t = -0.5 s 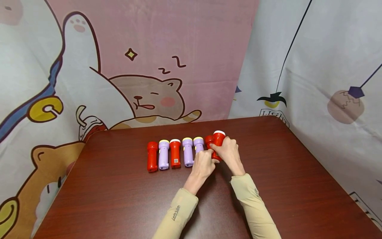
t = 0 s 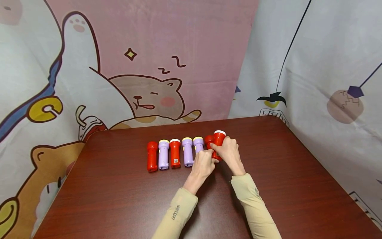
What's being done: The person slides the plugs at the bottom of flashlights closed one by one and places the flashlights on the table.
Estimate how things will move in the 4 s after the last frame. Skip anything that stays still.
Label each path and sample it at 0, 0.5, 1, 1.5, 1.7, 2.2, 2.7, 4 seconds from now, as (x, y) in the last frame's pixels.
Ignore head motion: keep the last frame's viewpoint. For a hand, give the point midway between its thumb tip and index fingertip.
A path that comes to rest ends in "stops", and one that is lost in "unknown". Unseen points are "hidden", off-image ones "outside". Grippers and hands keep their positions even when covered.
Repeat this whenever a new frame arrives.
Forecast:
red flashlight with white rim: (217, 145) (218, 145) (218, 145) (218, 145) (221, 144) (228, 143) (226, 146) (223, 148)
right hand: (219, 144) (220, 145) (219, 145) (220, 145) (223, 144) (230, 143) (227, 146) (226, 146)

